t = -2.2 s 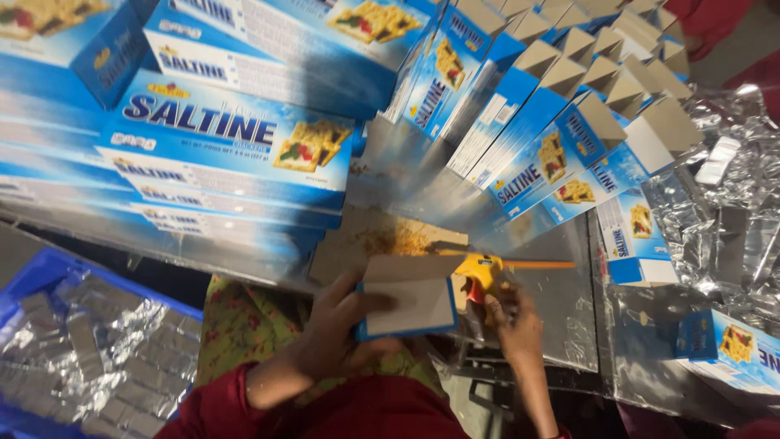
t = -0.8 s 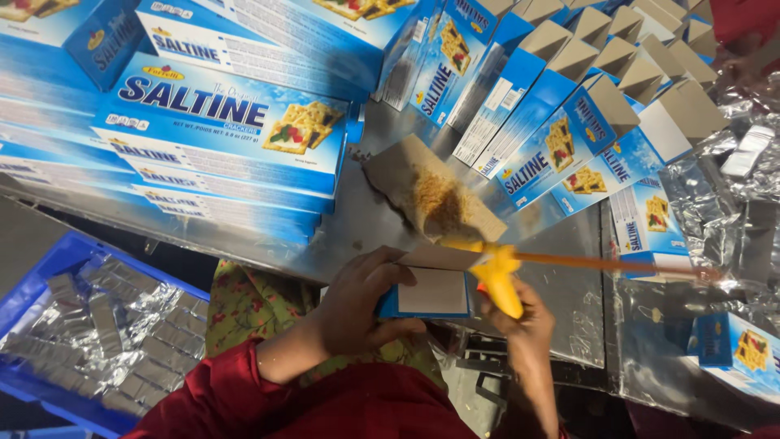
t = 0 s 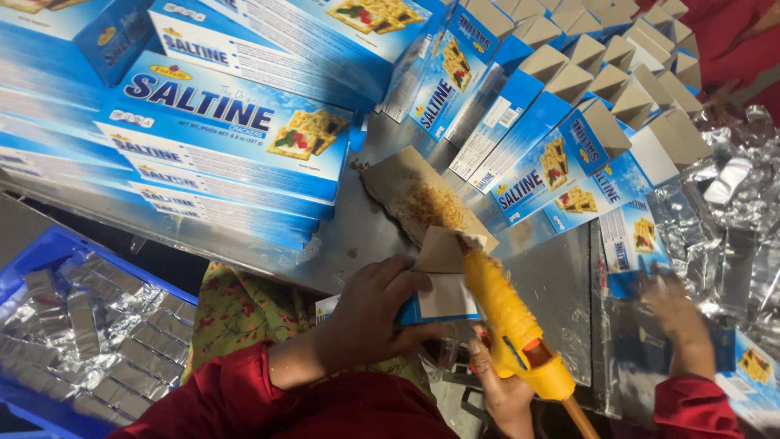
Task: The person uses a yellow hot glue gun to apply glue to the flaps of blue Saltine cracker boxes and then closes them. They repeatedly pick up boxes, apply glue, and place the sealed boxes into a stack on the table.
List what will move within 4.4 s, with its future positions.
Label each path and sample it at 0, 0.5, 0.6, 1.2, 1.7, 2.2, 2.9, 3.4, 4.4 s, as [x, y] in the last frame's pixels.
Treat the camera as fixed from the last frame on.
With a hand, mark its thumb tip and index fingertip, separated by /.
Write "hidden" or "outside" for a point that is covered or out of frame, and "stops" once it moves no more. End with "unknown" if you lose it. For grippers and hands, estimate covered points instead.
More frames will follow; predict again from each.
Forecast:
yellow hot glue gun: [514, 323] [500, 321] [511, 318] [491, 258] [488, 281] [480, 259] [481, 263] [481, 263] [475, 269]
glue-stained cardboard piece: [427, 205] [427, 205] [427, 205] [427, 205] [427, 205] [427, 205] [427, 205] [427, 205] [432, 228]
blue Saltine cracker box: [436, 295] [433, 298] [435, 299] [435, 297] [433, 302] [432, 304] [426, 310] [406, 305] [247, 99]
left hand: [441, 334]/[423, 286] [439, 342]/[423, 291] [437, 340]/[422, 289] [432, 331]/[421, 293] [432, 337]/[420, 302] [432, 343]/[414, 307] [424, 349]/[411, 308] [362, 324]/[331, 261] [401, 267]/[398, 230]
right hand: [477, 349]/[492, 328] [464, 343]/[476, 331] [471, 340]/[482, 331] [480, 270]/[476, 274] [479, 295]/[481, 290] [484, 297]/[491, 273] [442, 333]/[464, 312] [518, 318]/[553, 305] [470, 307]/[499, 285]

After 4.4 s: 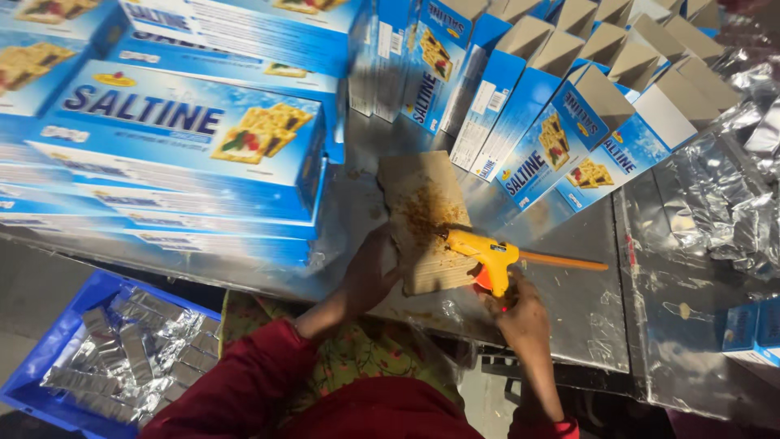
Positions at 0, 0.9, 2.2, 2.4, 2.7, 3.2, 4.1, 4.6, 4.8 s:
yellow hot glue gun: [485, 256] [532, 260] [498, 257] [489, 257] [475, 241] [453, 248] stops
glue-stained cardboard piece: [429, 222] [440, 231] [477, 280] [464, 283] [428, 273] [419, 258] stops
blue Saltine cracker box: [558, 144] [558, 144] [558, 144] [558, 144] [558, 144] [575, 136] [401, 294] [402, 320] [422, 304]
left hand: [404, 267]/[395, 230] [411, 262]/[392, 246] [420, 263]/[410, 227] [408, 279]/[402, 237] [366, 280]/[356, 238] [362, 297]/[357, 263] [370, 320]/[347, 271] [403, 343]/[402, 298] [406, 352]/[401, 310]
right hand: [484, 298]/[513, 270] [537, 318]/[548, 288] [517, 307]/[526, 288] [508, 307]/[513, 286] [498, 304]/[504, 277] [563, 186]/[615, 170] [405, 318]/[421, 271] [442, 307]/[448, 282] [496, 267]/[503, 259]

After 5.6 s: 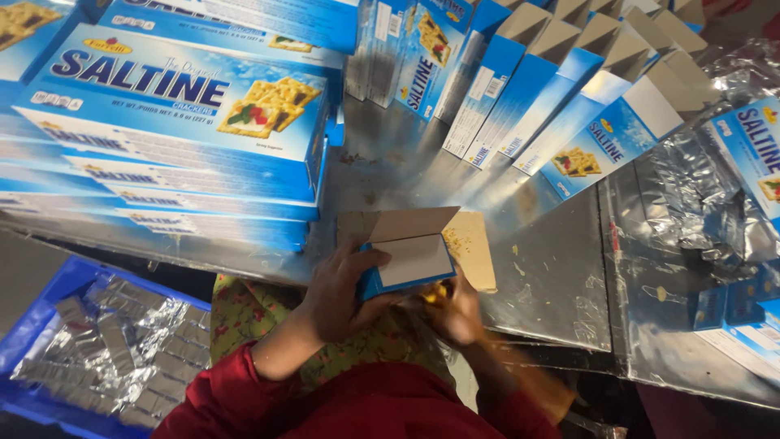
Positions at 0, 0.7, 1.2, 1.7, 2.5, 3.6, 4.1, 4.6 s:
yellow hot glue gun: [439, 294] [496, 298] [471, 288] [496, 291] [441, 264] [444, 240] [477, 251] [477, 251]
blue Saltine cracker box: [408, 259] [407, 268] [406, 273] [408, 262] [406, 290] [148, 8] [143, 5] [143, 5]
left hand: [397, 299]/[380, 257] [407, 311]/[394, 267] [407, 315]/[392, 272] [404, 308]/[389, 264] [409, 321]/[387, 295] [174, 144]/[99, 6] [342, 292]/[352, 276] [343, 276]/[345, 264]
right hand: [428, 298]/[438, 267] [477, 314]/[484, 297] [456, 301]/[483, 288] [470, 289]/[494, 281] [443, 300]/[466, 256] [460, 266]/[483, 237] [549, 221]/[580, 197] [559, 151]/[607, 129]

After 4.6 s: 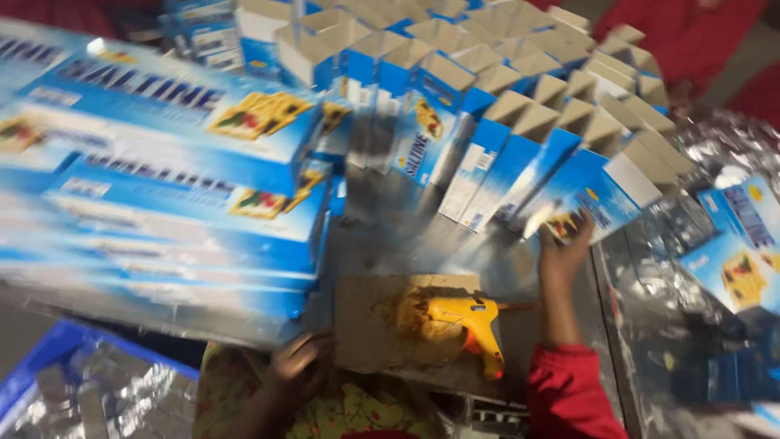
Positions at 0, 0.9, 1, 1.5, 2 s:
blue Saltine cracker box: [502, 183] [492, 212] [465, 258] [369, 350] [373, 374]
left hand: [335, 354]/[338, 342] [367, 365]/[355, 327] [397, 370]/[379, 315] [353, 383]/[325, 335] [356, 401]/[353, 374]
right hand: [542, 223]/[584, 203] [504, 192]/[552, 163] [474, 232]/[530, 217] [393, 364]/[408, 315] [394, 405]/[390, 371]

